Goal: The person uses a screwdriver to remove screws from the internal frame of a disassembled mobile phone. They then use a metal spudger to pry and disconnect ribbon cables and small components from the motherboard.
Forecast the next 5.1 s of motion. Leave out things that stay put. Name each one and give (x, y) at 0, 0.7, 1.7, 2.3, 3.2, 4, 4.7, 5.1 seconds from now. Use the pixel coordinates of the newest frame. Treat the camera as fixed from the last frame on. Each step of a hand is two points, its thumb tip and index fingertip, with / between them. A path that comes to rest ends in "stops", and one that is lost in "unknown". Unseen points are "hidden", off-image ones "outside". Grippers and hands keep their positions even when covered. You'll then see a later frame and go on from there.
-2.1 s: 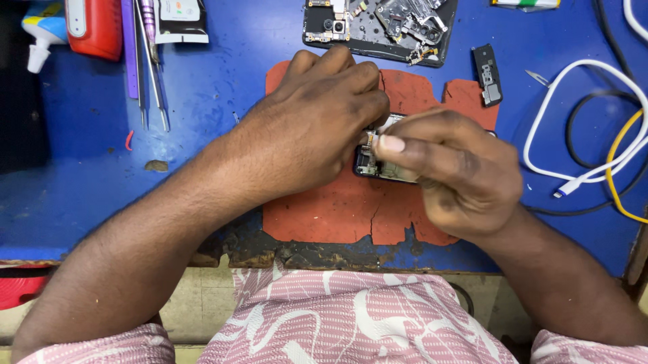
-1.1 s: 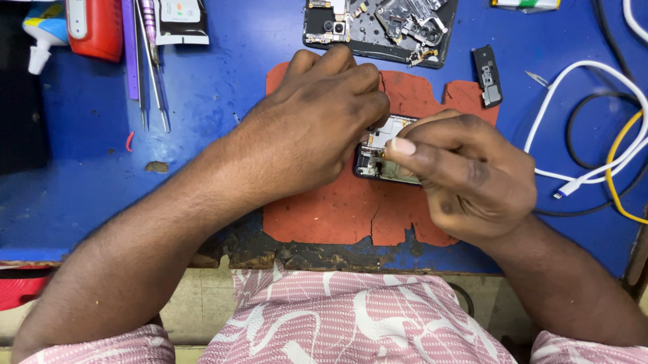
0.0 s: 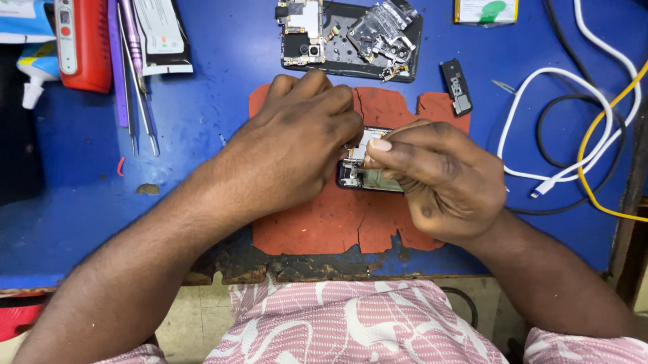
orange precision screwdriver: (390, 161) (387, 160) (410, 156) (419, 162) (413, 141) (400, 158) (430, 156) (384, 174)
left hand: (323, 157)/(350, 136) (329, 155)/(349, 138) (342, 155)/(344, 153) (345, 153)/(350, 149) (337, 154)/(346, 149) (347, 158)/(348, 150) (356, 159)/(356, 144) (336, 150)/(343, 145)
right hand: (379, 163)/(377, 145) (387, 162)/(385, 139) (404, 146)/(407, 121) (395, 173)/(379, 177) (395, 162)/(385, 148) (406, 160)/(381, 146) (411, 153)/(427, 127) (378, 177)/(373, 158)

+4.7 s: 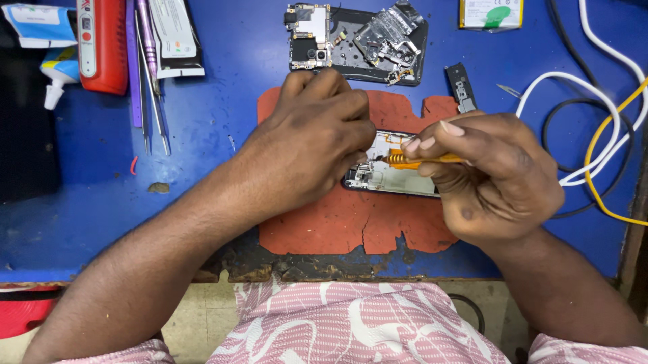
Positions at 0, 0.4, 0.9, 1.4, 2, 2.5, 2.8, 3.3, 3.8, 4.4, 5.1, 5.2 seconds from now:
orange precision screwdriver: (437, 158) (392, 175) (394, 174) (393, 173) (390, 173) (383, 178) (398, 164) (402, 164) (406, 164) (439, 146) (396, 170) (396, 170)
left hand: (364, 160)/(365, 146) (345, 151)/(352, 147) (351, 151)/(357, 143) (346, 152)/(356, 145) (341, 151)/(351, 146) (343, 150)/(352, 144) (346, 151)/(351, 143) (338, 153)/(352, 144) (343, 158)/(358, 145) (352, 158)/(361, 151) (359, 154)/(356, 147) (358, 154)/(355, 147)
right hand: (419, 155)/(435, 129) (386, 178)/(381, 160) (385, 178)/(379, 159) (386, 174)/(382, 156) (383, 175)/(380, 157) (367, 198)/(357, 198) (379, 182)/(359, 176) (406, 186)/(365, 183) (399, 181)/(364, 170) (436, 144)/(459, 116) (386, 168)/(386, 151) (386, 168)/(384, 151)

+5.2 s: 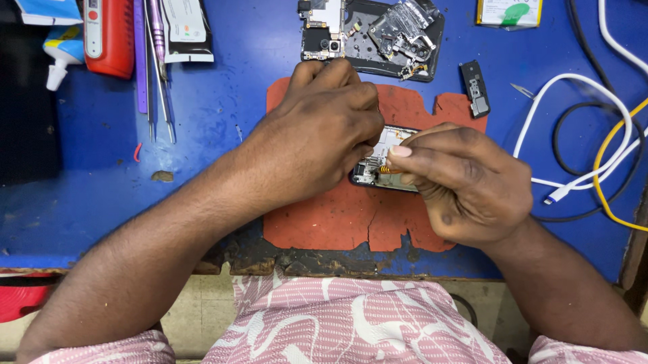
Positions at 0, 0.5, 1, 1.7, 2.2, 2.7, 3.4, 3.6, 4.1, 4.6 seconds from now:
orange precision screwdriver: (409, 169) (422, 166) (414, 164) (415, 166) (416, 167) (457, 151) (550, 103) (537, 111) (525, 118) (529, 111)
left hand: (368, 151)/(365, 144) (364, 157)/(363, 146) (363, 153)/(362, 146) (365, 155)/(363, 144) (360, 148)/(363, 142) (374, 157)/(374, 141) (372, 87)/(372, 83) (385, 64)/(385, 64) (387, 53)/(387, 63) (335, 98)/(358, 85)
right hand: (398, 166)/(398, 149) (405, 173)/(389, 165) (409, 173)/(380, 180) (420, 182)/(380, 178) (410, 171)/(384, 163) (450, 140)/(474, 123) (541, 105)/(619, 75) (529, 108)/(591, 84) (515, 120)/(576, 96) (524, 111)/(586, 91)

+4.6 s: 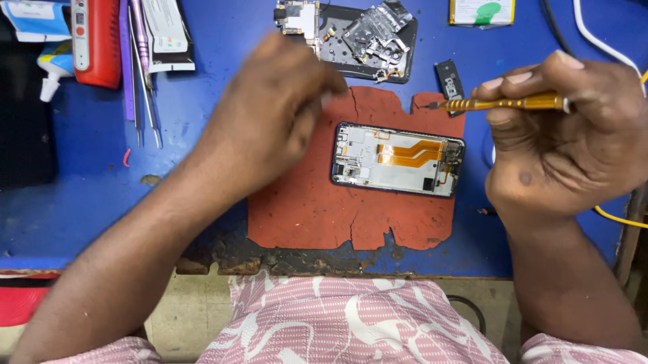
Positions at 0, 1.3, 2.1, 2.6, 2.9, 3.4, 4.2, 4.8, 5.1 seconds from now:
orange precision screwdriver: (498, 103) (391, 142) (374, 145) (394, 133) (394, 136) (387, 140) (373, 155) (364, 158) (361, 165)
opened phone frame with orange ribbon cable: (397, 161) (405, 144) (407, 145) (414, 144) (411, 143) stops
left hand: (315, 100)/(336, 86) (338, 185)/(364, 104) (340, 181)/(368, 104) (333, 128)/(352, 109) (339, 132)/(350, 120) (342, 140)/(348, 127) (347, 151)/(361, 107) stops
right hand: (494, 103)/(549, 80) (391, 138)/(399, 117) (385, 148)/(364, 134) (368, 150)/(349, 139) (382, 147)/(354, 135) (388, 139)/(386, 118) (379, 155)/(364, 136) (376, 170)/(344, 169) (358, 197)/(339, 187)

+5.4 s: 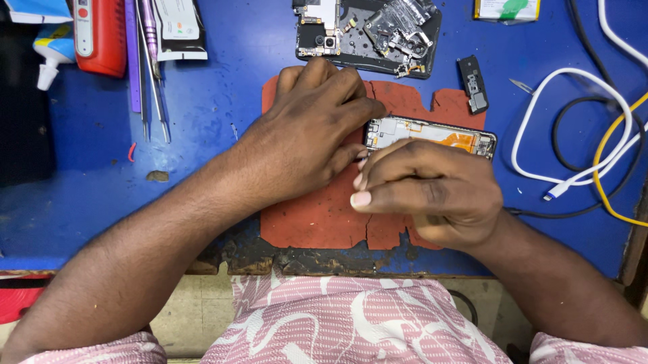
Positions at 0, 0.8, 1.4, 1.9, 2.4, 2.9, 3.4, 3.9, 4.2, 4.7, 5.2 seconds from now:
orange precision screwdriver: (385, 177) (385, 176) (400, 170) (412, 164) (412, 151) stops
left hand: (361, 157)/(381, 112) (361, 156)/(381, 113) (360, 153)/(380, 115) (362, 156)/(382, 115) (365, 143)/(380, 111) stops
right hand: (392, 203)/(365, 198) (387, 197)/(368, 196) (405, 173)/(376, 172) (427, 151)/(422, 142) (416, 144)/(422, 126) (409, 144)/(413, 126) (409, 143)/(416, 128) (406, 150)/(413, 130) (407, 145)/(412, 128) (406, 149)/(413, 133) (416, 144)/(420, 130)

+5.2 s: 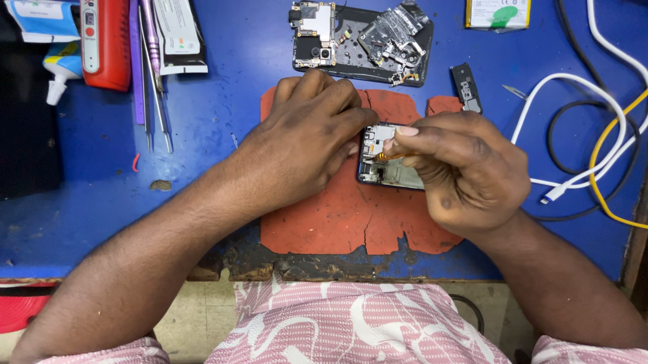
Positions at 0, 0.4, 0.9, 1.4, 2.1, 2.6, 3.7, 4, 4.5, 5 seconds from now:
orange precision screwdriver: (403, 155) (402, 155) (401, 155) (424, 150) (392, 167) stops
left hand: (356, 150)/(373, 120) (356, 148)/(372, 120) (356, 147)/(373, 118) (361, 173)/(371, 146) (351, 160)/(355, 146) stops
right hand: (408, 148)/(409, 134) (397, 150)/(404, 131) (396, 149)/(403, 131) (420, 143)/(438, 128) (390, 163)/(391, 149) stops

